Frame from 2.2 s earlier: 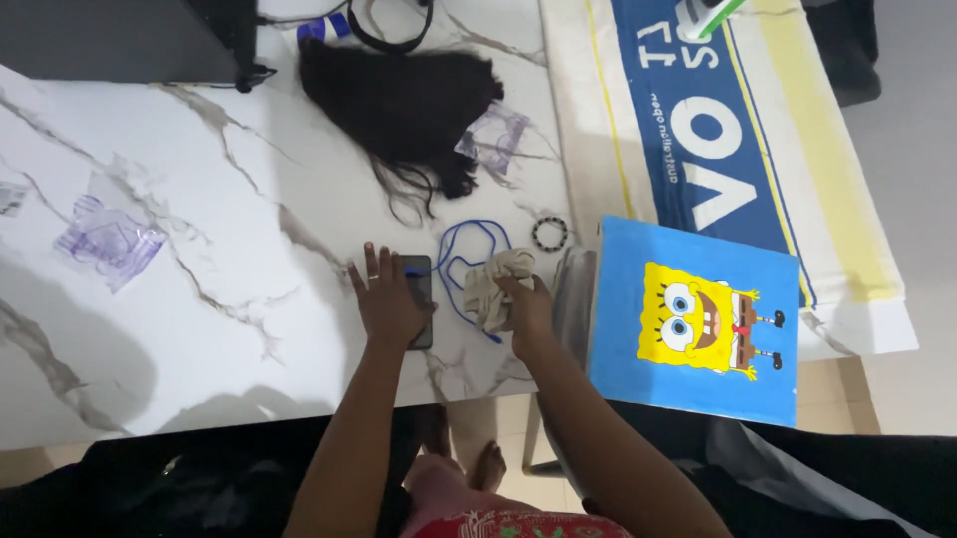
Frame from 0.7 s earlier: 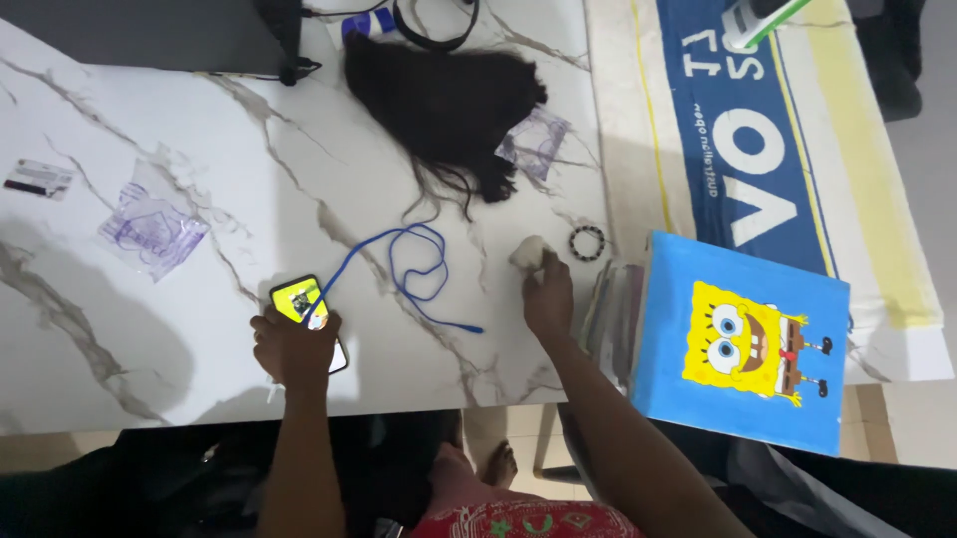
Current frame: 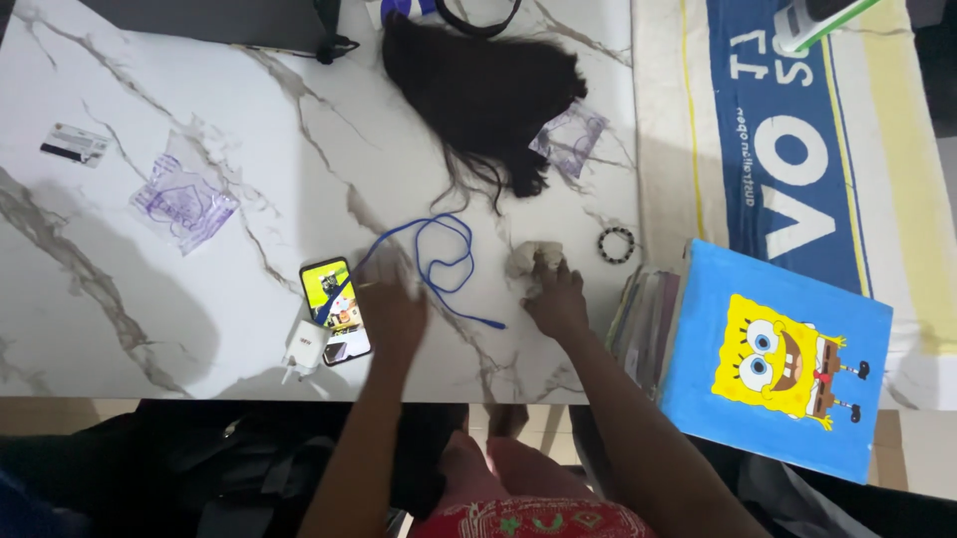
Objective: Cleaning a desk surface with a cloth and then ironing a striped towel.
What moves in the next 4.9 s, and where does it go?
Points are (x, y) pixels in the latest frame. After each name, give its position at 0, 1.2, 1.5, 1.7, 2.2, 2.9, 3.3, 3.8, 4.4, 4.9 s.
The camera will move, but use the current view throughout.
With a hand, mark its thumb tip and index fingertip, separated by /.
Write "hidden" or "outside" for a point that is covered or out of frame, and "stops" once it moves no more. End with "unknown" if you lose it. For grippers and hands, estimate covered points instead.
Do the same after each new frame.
beige cleaning cloth: (534, 265) (509, 270) (514, 279) (492, 293) (485, 295) (511, 298) (504, 316) (541, 266) (528, 233) (556, 202)
white charger with blue cable: (422, 257) (342, 240) stops
left hand: (426, 290)/(383, 258) (423, 329)/(383, 263) (426, 327)/(385, 262) (428, 329)/(387, 261) (418, 310)/(389, 260) (433, 330)/(392, 261) stops
right hand: (522, 305)/(542, 253) (516, 282)/(509, 270) (501, 301)/(494, 279) (486, 311)/(471, 295) (458, 336)/(441, 298) (494, 330)/(488, 292) (466, 370)/(461, 337) (517, 285)/(542, 246) (526, 258)/(531, 221) (547, 233)/(549, 195)

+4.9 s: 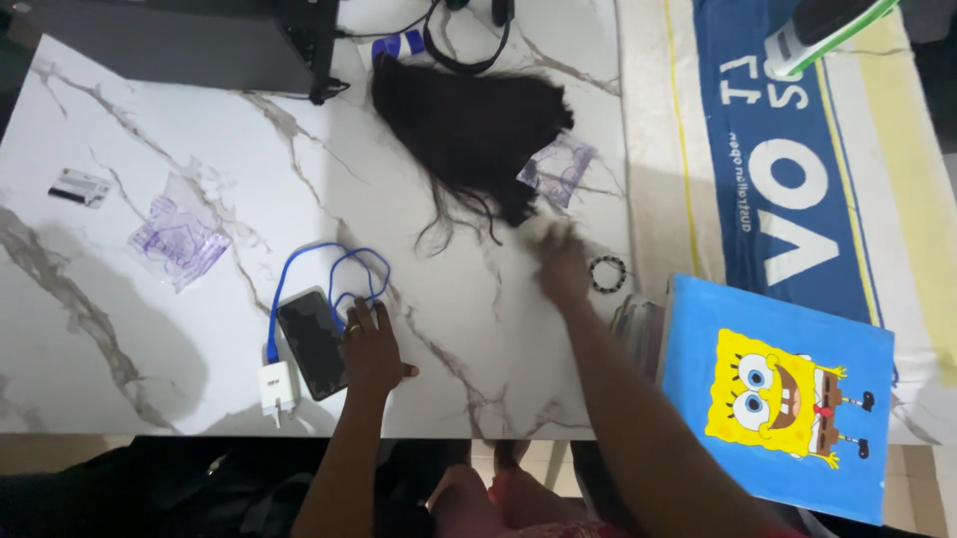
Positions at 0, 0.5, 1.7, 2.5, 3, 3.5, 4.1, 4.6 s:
beige cleaning cloth: (544, 236) (473, 300) (465, 345) (512, 423) (578, 510) outside outside outside
left hand: (420, 372)/(376, 302) (418, 372)/(375, 302) (415, 367)/(376, 311) (470, 412)/(464, 397) outside/(580, 488) outside outside outside
right hand: (537, 267)/(538, 229) (485, 324)/(473, 292) (474, 381)/(465, 343) (531, 436)/(533, 402) (606, 465)/(587, 454) outside/(577, 532) outside outside

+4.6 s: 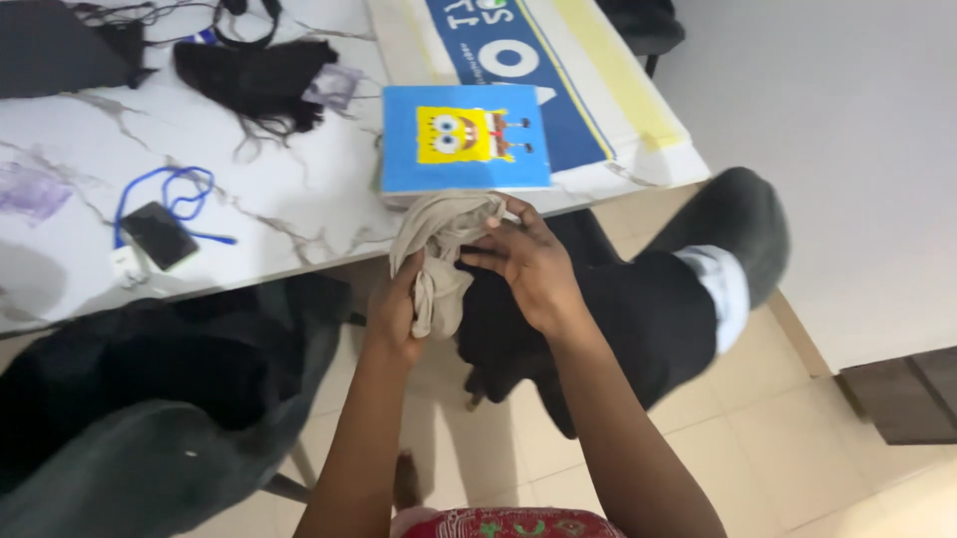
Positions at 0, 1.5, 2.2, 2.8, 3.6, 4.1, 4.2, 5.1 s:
beige cleaning cloth: (438, 254) (770, 138) (835, 87) (792, 49) outside outside outside outside
left hand: (415, 252)/(426, 234) (766, 131)/(755, 113) (804, 88)/(791, 78) (778, 31)/(760, 30) outside outside outside outside
right hand: (495, 221)/(488, 200) (806, 148)/(756, 121) (878, 67)/(838, 66) (851, 20)/(834, 23) outside outside outside outside

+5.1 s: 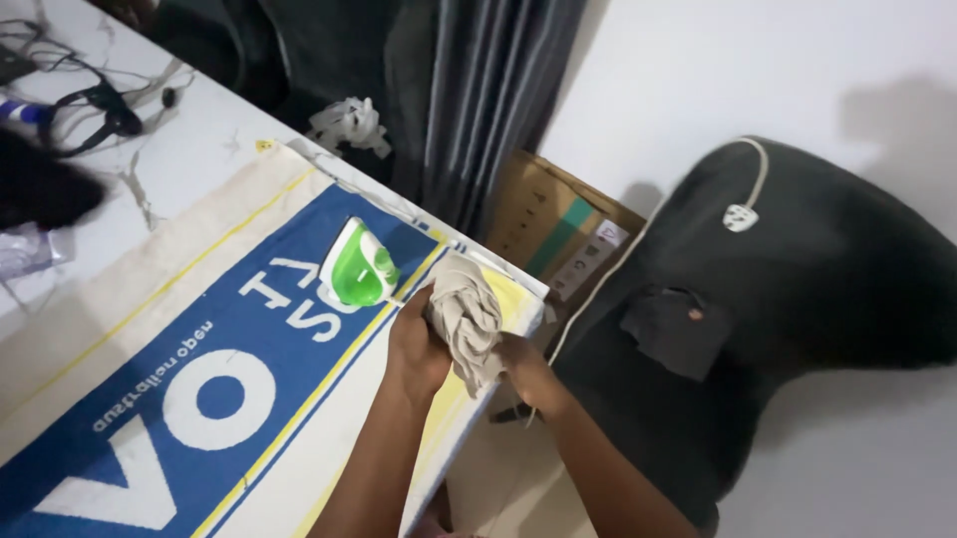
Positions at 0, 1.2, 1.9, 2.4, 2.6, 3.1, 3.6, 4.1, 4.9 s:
beige cleaning cloth: (467, 318) (485, 247) (458, 234) (453, 229) (455, 212) (441, 240) (431, 258) (420, 305) (492, 236)
green and white iron: (359, 267) (359, 267) (359, 267) (359, 267) (359, 267) (359, 267) (359, 267) (356, 266) (457, 174)
left hand: (428, 285)/(451, 275) (470, 297)/(429, 261) (468, 295)/(426, 240) (466, 294)/(436, 248) (462, 294)/(431, 254) (467, 294)/(443, 293) (438, 281)/(428, 279) (394, 291)/(386, 280) (472, 319)/(472, 300)
right hand: (488, 349)/(472, 347) (500, 268)/(483, 250) (469, 247)/(458, 232) (458, 227)/(462, 218) (454, 208)/(455, 196) (450, 230)/(444, 203) (440, 215)/(436, 235) (389, 287)/(392, 261) (475, 199)/(489, 193)

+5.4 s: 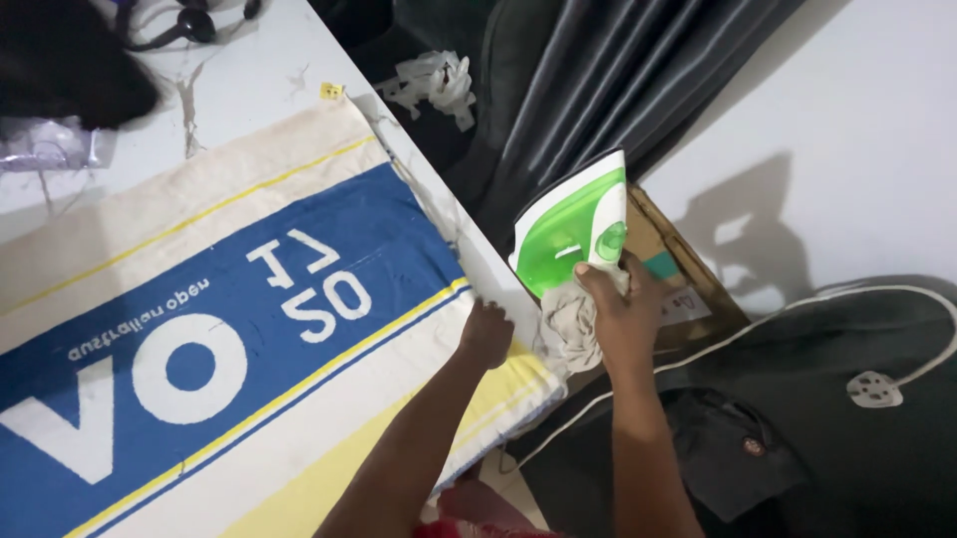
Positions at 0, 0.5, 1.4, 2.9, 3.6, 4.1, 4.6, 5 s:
beige cleaning cloth: (574, 323) (483, 323) (118, 529) (434, 290) (369, 230) (327, 222) (253, 221) (160, 293)
green and white iron: (573, 229) (458, 227) (23, 478) (77, 485) stops
blue, yellow and white striped towel: (209, 359) (163, 395) (113, 500) (44, 404) stops
left hand: (500, 342)/(502, 331) (305, 381)/(271, 371) outside (282, 363)/(273, 357) (260, 322)/(219, 311) (242, 316)/(191, 318) (235, 315)/(179, 324) (235, 315)/(178, 324)
right hand: (584, 269)/(591, 258) (471, 269)/(481, 255) (50, 516)/(73, 473) (445, 294)/(432, 280) (362, 244)/(372, 208) (333, 241)/(321, 214) (269, 236)/(244, 232) (187, 303)/(160, 304)

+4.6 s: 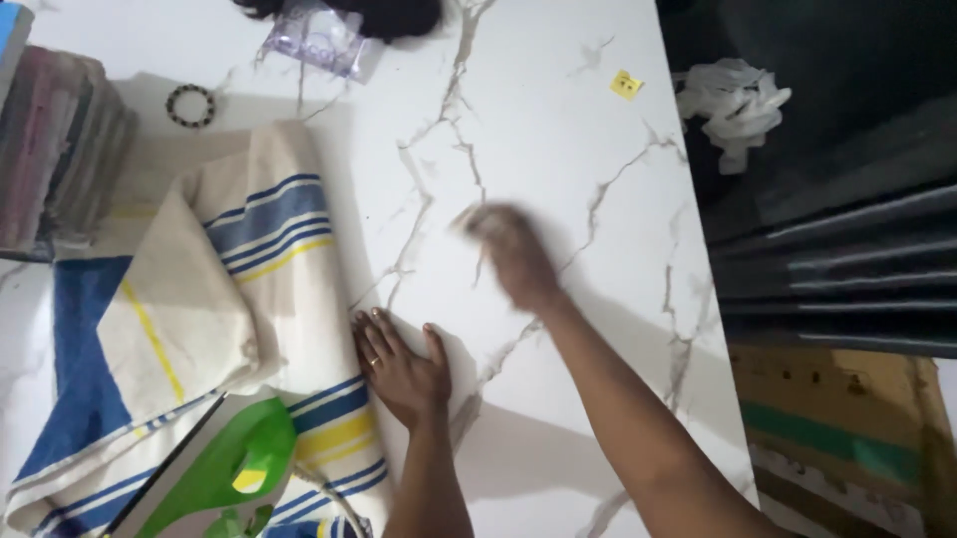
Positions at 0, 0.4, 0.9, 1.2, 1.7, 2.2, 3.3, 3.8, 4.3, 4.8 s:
beige cleaning cloth: (481, 224) (364, 268) (343, 247) (468, 140) (376, 203) (484, 143) (586, 249) (502, 333) (535, 277) (665, 269)
right hand: (490, 248)/(468, 233) (385, 288)/(362, 282) (360, 272)/(343, 257) (447, 165)/(434, 146) (370, 220)/(362, 213) (469, 181)/(467, 152) (572, 278)/(575, 257) (500, 354)/(485, 332) (513, 317)/(521, 289) (628, 278)/(663, 261)

